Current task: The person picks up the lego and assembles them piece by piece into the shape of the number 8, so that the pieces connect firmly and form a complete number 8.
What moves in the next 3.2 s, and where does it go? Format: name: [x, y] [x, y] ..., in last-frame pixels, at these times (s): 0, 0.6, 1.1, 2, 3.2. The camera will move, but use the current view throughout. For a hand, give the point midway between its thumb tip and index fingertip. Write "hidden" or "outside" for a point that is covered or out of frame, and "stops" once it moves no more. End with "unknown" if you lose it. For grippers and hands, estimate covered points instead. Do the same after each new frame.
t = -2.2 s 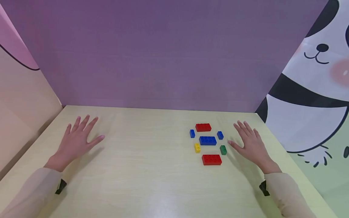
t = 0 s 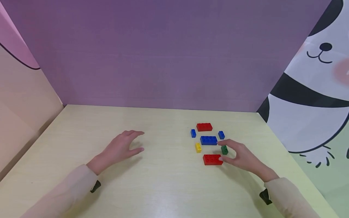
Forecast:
left hand: [151, 141] [164, 141] [176, 144] [196, 141] [205, 145]
right hand: [224, 150] [222, 152] [222, 155] stops

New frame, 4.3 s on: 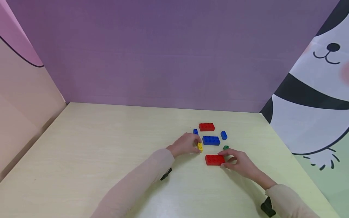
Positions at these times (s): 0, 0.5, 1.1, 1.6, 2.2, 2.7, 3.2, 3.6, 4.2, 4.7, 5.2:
small yellow lego brick: [201, 147] [202, 146] [206, 150] [209, 154] stops
left hand: [207, 147] [208, 147] [212, 150] [216, 154] [216, 156] stops

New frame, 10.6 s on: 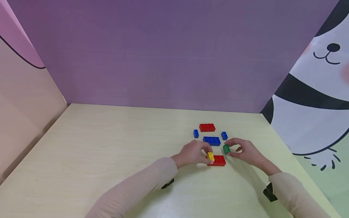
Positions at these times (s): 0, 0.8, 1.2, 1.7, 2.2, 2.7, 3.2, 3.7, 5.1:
small green lego brick: [226, 149] [225, 156] stops
right hand: [231, 148] [229, 154] stops

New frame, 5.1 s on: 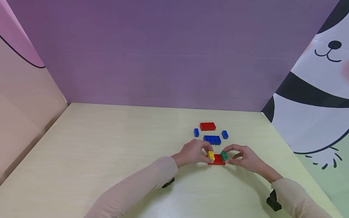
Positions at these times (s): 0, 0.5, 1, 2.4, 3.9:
left hand: [218, 156] [218, 156] [216, 155] [214, 136] [213, 139]

